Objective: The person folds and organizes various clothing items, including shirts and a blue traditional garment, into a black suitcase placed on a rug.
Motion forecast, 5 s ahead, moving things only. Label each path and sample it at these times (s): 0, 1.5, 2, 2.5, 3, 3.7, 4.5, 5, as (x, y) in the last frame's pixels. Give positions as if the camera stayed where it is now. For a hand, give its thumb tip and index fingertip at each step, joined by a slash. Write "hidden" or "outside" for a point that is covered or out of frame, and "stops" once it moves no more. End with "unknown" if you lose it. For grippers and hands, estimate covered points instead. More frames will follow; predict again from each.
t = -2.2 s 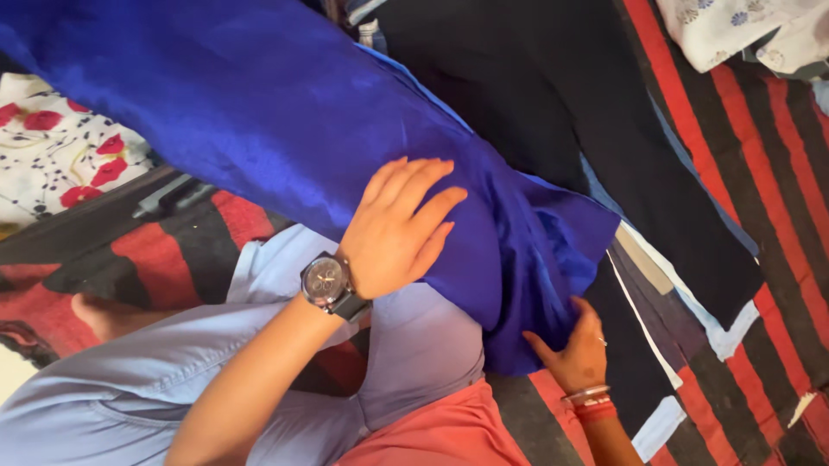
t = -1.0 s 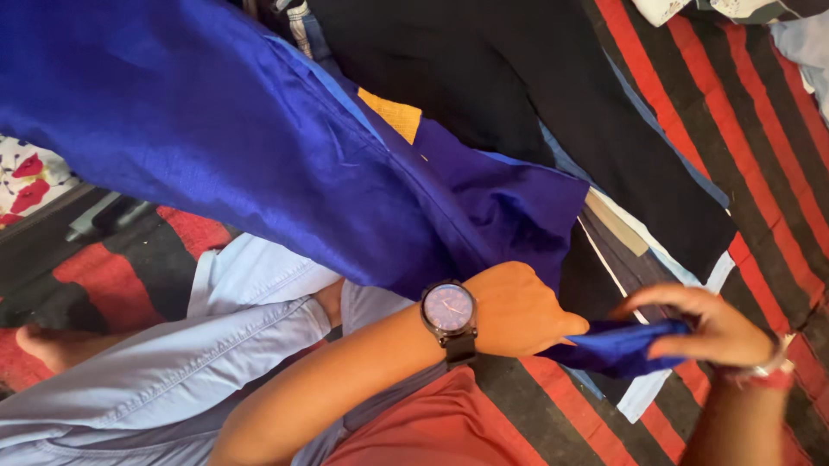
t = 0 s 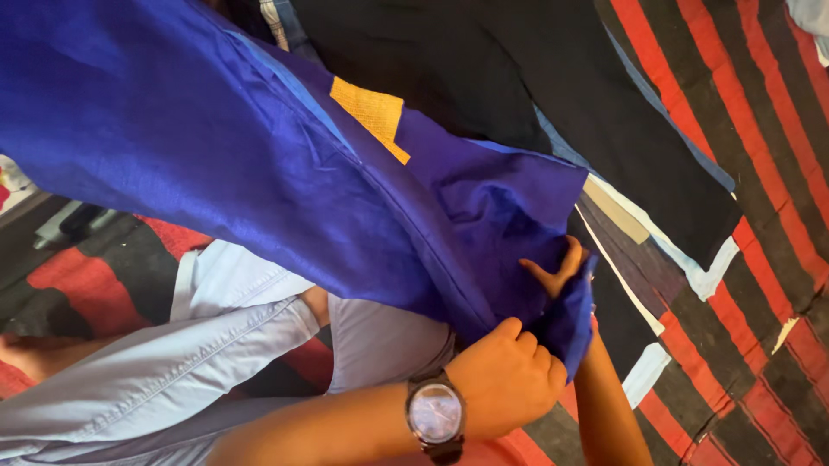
royal blue satin garment: (266, 149) (279, 160) (264, 133) (245, 105) (263, 84) (302, 113) (302, 148) (270, 160)
left hand: (528, 389)/(528, 378) (474, 189)/(472, 158) (448, 139)/(445, 135) (425, 167)/(415, 107) (476, 247)/(493, 183) (492, 289)/(491, 236) (399, 289)/(398, 257) (356, 292)/(345, 245)
right hand: (527, 263)/(567, 240) (537, 269)/(528, 256) (599, 232)/(605, 212) (555, 182)/(566, 178) (552, 253)/(559, 266) (622, 263)/(611, 258) (442, 195)/(436, 159) (395, 201)/(397, 168)

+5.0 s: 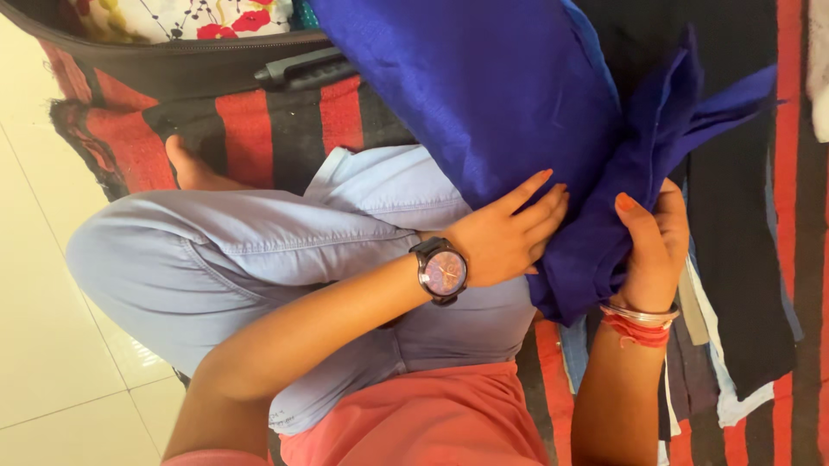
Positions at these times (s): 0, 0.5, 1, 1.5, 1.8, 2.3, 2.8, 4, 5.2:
royal blue satin garment: (518, 116) (529, 89) (523, 74) (515, 89) (522, 90) (569, 113) (577, 116) outside (421, 37)
left hand: (525, 264)/(536, 219) (575, 234)/(571, 166) (535, 207)/(589, 145) (580, 223)/(600, 150) (582, 251)/(633, 192) (523, 270)/(546, 198) (484, 234)/(516, 194) (427, 161)/(375, 124) (345, 158)/(348, 146)
right hand: (624, 202)/(634, 175) (572, 217)/(589, 171) (646, 242)/(673, 221) (589, 298)/(638, 277) (607, 306)/(645, 287) (642, 323)/(713, 294) (819, 186)/outside (624, 39)/(608, 78) (568, 119)/(556, 160)

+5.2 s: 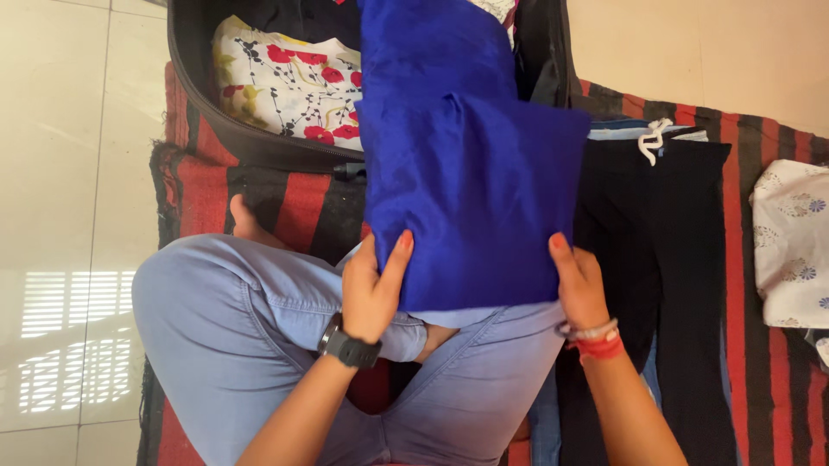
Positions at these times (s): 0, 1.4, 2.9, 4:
royal blue satin garment: (466, 168) (453, 184) (461, 188) (492, 106)
left hand: (408, 236)/(405, 229) (400, 268)/(396, 256) (382, 245)/(378, 226) (383, 132)/(387, 109)
right hand: (559, 243)/(547, 273) (381, 110)/(417, 113) (542, 193)/(541, 157) (535, 117)/(537, 96)

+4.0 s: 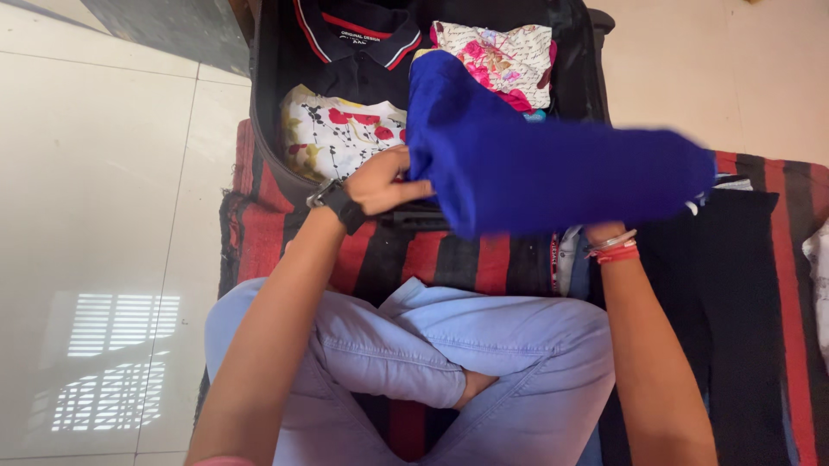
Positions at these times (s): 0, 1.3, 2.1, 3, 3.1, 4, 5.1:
royal blue satin garment: (531, 166) (482, 140) (503, 99) (380, 40) (375, 44) (377, 30) (377, 56)
left hand: (432, 190)/(434, 168) (426, 123)/(409, 147) (416, 95)/(412, 57) (276, 8)/outside (269, 7)/outside (282, 0)/outside (385, 13)/outside
right hand: (572, 174)/(572, 154) (528, 147)/(517, 159) (578, 134)/(550, 115) (425, 20)/(414, 22) (414, 29)/(406, 31) (289, 15)/outside (383, 44)/outside

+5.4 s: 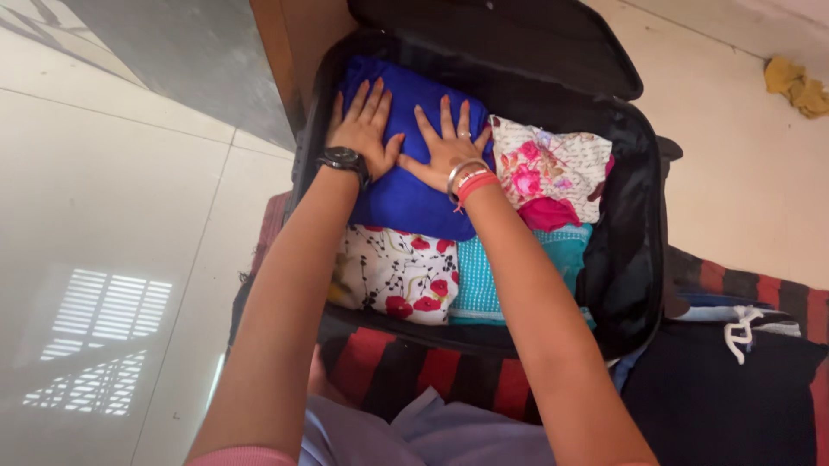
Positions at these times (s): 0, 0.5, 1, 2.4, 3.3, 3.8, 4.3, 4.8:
black pants with white drawstring: (719, 399) (719, 399) (719, 399) (719, 399) (719, 399) (719, 399) outside outside
left hand: (400, 141)/(385, 93) (396, 139)/(380, 91) (399, 178)/(383, 131) (436, 360)/(425, 312) (417, 351)/(408, 328) (433, 361)/(417, 331) (477, 389)/(468, 347) (623, 406)/(605, 368)
right hand: (397, 161)/(416, 109) (397, 183)/(416, 140) (397, 183)/(411, 139) (505, 456)/(537, 397) outside (630, 354)/(665, 347) (700, 383)/(708, 372) (637, 416)/(638, 394)

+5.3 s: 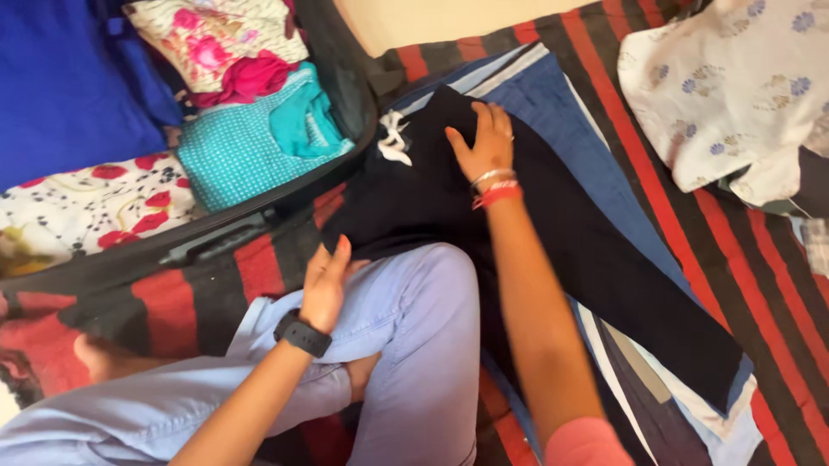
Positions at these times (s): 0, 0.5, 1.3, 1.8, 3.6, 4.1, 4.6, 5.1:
black pants with white drawstring: (544, 233) (502, 224) (105, 244) (279, 171) (401, 113) (392, 112) (399, 119) (369, 130)
left hand: (344, 244)/(352, 222) (356, 263)/(362, 241) (11, 165)/(51, 157) (33, 177)/(74, 152) unknown
right hand: (449, 130)/(471, 103) (465, 130)/(483, 106) (169, 79)/outside (302, 237)/(338, 206) (613, 161)/(647, 124) (523, 258)/(534, 244) (579, 234)/(575, 231) (602, 185)/(595, 193)

